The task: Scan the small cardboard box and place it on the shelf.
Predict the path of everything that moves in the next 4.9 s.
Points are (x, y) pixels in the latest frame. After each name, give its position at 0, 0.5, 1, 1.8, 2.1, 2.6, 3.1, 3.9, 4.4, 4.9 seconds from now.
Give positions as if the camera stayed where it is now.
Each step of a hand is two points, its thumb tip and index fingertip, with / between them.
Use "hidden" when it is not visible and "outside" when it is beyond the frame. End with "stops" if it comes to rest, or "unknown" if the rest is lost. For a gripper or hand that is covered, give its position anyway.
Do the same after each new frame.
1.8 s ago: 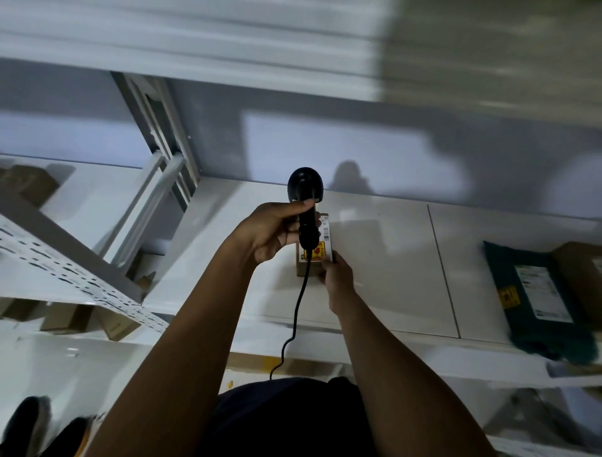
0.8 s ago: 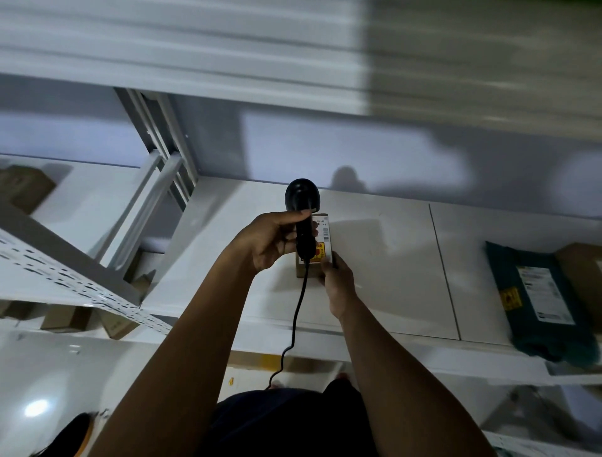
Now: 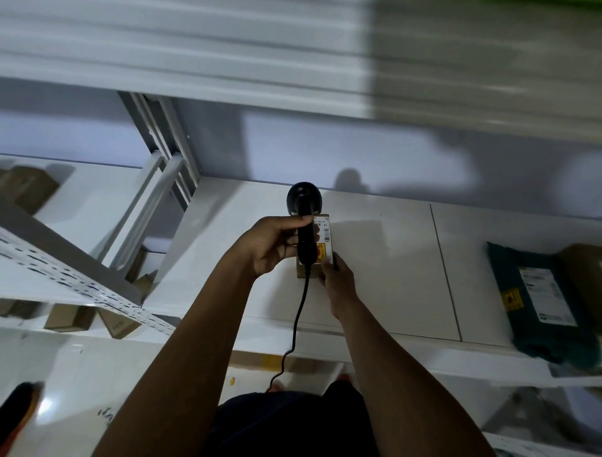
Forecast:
black corded barcode scanner: (306, 218) (285, 229) (277, 248) (273, 254) stops
small cardboard box with yellow fragile sticker: (319, 246) (315, 244) (333, 237) (416, 241) (530, 275) outside outside hidden hidden hidden
left hand: (310, 221)/(317, 225) (300, 248)/(283, 234) (291, 269)/(274, 255) (401, 255)/(396, 254) (497, 286)/(484, 277) outside outside unknown
right hand: (322, 260)/(316, 252) (323, 260)/(320, 251) (339, 259)/(338, 249) (420, 268)/(419, 251) (521, 302)/(523, 281) outside outside unknown

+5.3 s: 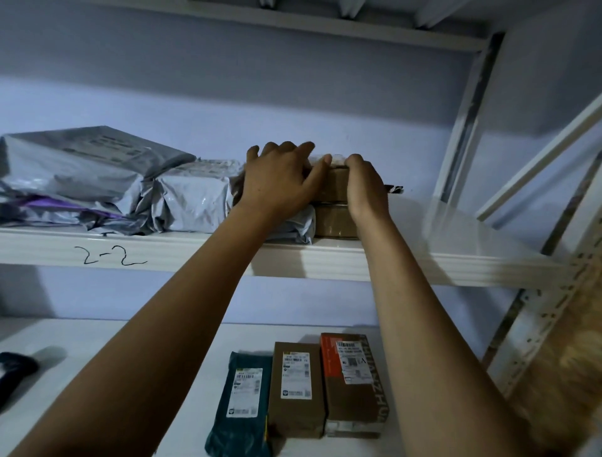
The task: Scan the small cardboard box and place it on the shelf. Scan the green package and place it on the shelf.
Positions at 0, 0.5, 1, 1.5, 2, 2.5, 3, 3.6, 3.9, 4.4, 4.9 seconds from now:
black corded barcode scanner: (13, 375) (13, 375) (13, 375) (13, 375) (13, 375) (13, 375) (13, 375) (13, 375) (16, 369) (29, 376) (34, 342)
dark green mailer package: (242, 402) (242, 402) (242, 402) (242, 402) (245, 400) (175, 365) (90, 350) (63, 345) (58, 373) (62, 379) (61, 380)
left hand: (325, 156)/(306, 159) (318, 165)/(302, 170) (310, 212)/(300, 231) (260, 350)/(245, 371) (240, 415)/(223, 419) (161, 411)/(156, 401) (59, 398)/(68, 387) (17, 371)/(26, 370) (1, 373)/(3, 374) outside (10, 347)/(15, 349)
right hand: (352, 154)/(338, 168) (366, 155)/(355, 166) (383, 197)/(383, 194) (293, 356)/(285, 365) (248, 424)/(252, 437) (175, 395)/(186, 414) (79, 383)/(80, 385) (37, 373)/(51, 376) (34, 387)/(48, 398) (38, 389)/(56, 408) (34, 394)/(50, 407)

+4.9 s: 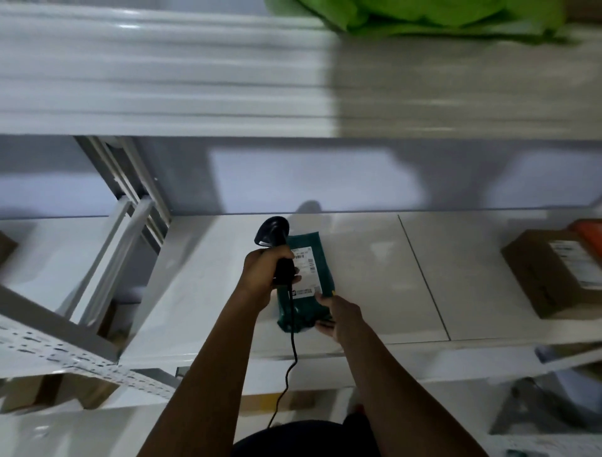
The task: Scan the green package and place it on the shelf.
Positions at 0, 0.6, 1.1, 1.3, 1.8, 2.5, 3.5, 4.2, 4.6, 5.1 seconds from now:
black corded barcode scanner: (278, 247) (282, 222) (285, 229) (285, 233) (288, 232) (292, 238) (284, 240) (254, 275) (260, 288) (260, 288)
dark green mailer package: (305, 280) (306, 280) (307, 281) (307, 281) (308, 280) (307, 279) (307, 280) (332, 257) (383, 242) (577, 247)
left hand: (292, 257)/(294, 258) (288, 226)/(293, 225) (293, 231)/(299, 229) (291, 234)/(297, 233) (295, 234)/(301, 234) (299, 241)/(305, 241) (289, 249)/(296, 248) (268, 283)/(259, 274) (361, 280)/(356, 280) (531, 302)/(502, 286)
right hand: (309, 298)/(322, 307) (310, 294)/(320, 305) (312, 294)/(322, 305) (310, 293)/(320, 306) (311, 293)/(322, 305) (313, 292)/(325, 304) (313, 293)/(324, 306) (338, 287)/(338, 293) (387, 286)/(387, 283) (550, 304)/(538, 292)

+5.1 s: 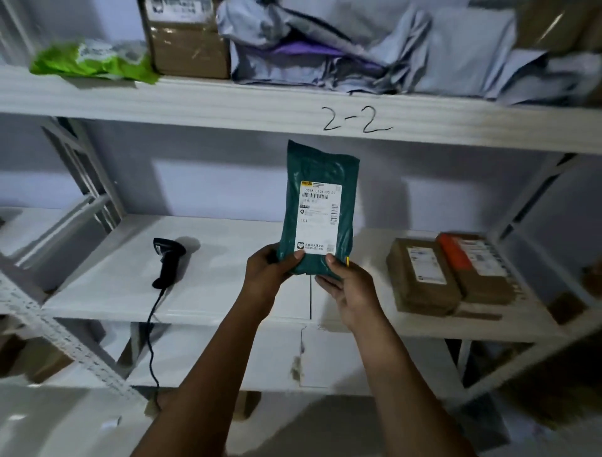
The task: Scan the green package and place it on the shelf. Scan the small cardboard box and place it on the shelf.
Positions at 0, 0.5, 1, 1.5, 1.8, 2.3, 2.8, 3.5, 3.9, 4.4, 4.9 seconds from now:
dark green mailer package: (319, 210) (355, 206) (294, 204) (300, 131) (426, 26) outside outside outside outside hidden hidden
plain brown cardboard box with white label: (422, 275) (422, 275) (422, 275) (422, 275) (422, 275) (422, 275) (422, 275) (422, 275) (422, 275) (422, 266) (397, 270)
left hand: (301, 252)/(296, 246) (334, 257)/(326, 250) (270, 288)/(259, 267) (270, 244)/(260, 218) (375, 164)/(340, 135) outside outside outside outside (449, 271)/(413, 265) (418, 279)/(410, 283)
right hand: (324, 258)/(324, 252) (366, 257)/(365, 252) (309, 288)/(308, 273) (329, 240)/(328, 224) (446, 166)/(435, 158) outside outside outside outside (477, 274)/(480, 284) (430, 287)/(441, 282)

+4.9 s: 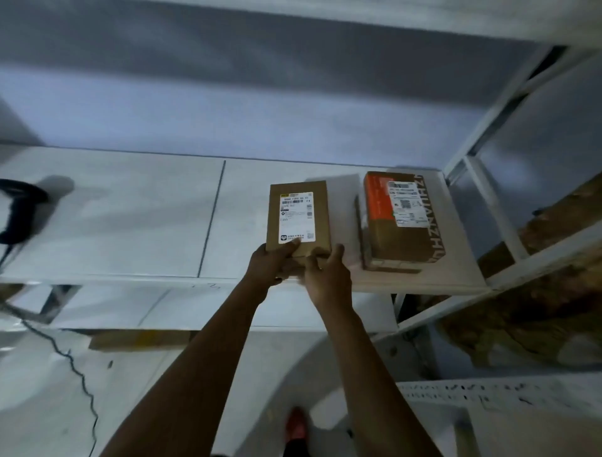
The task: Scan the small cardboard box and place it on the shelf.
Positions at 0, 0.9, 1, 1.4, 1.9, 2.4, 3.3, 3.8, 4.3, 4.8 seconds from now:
black corded barcode scanner: (19, 208) (19, 208) (19, 208) (19, 210) outside outside outside outside outside outside
plain brown cardboard box with white label: (298, 224) (51, 212) (69, 218) (73, 220) (72, 219) (68, 220) stops
left hand: (299, 241)/(292, 245) outside/(3, 233) outside/(10, 242) (12, 234)/(2, 226) outside outside outside outside outside outside
right hand: (308, 252)/(329, 243) outside/(58, 233) (16, 239)/(76, 237) (31, 234)/(66, 216) (28, 232)/(62, 215) (23, 232)/(55, 212) (30, 234)/(58, 212) (28, 232)/(57, 212) (26, 231)/(55, 212) (26, 230)/(64, 210)

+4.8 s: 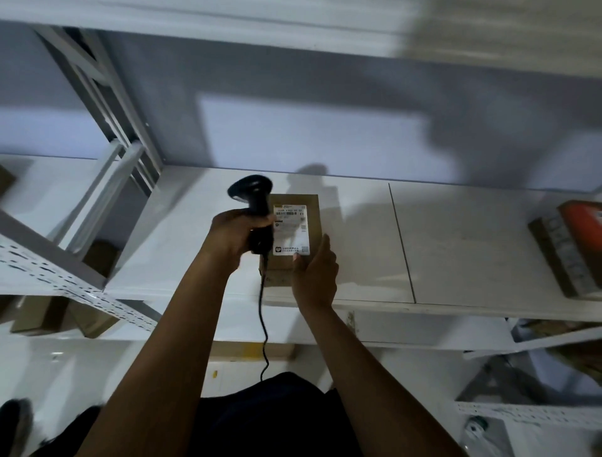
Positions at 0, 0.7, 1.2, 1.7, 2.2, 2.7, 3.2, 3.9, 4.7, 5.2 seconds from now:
black corded barcode scanner: (257, 208) (242, 243) stops
plain brown cardboard box with white label: (291, 237) (301, 234) (359, 219) (516, 272) hidden hidden hidden outside outside outside
left hand: (272, 221)/(267, 217) (282, 252)/(279, 234) (347, 269)/(333, 224) (495, 431)/(458, 320) unknown
right hand: (299, 253)/(325, 235) (309, 253)/(310, 251) (377, 272)/(386, 261) (556, 413)/outside unknown

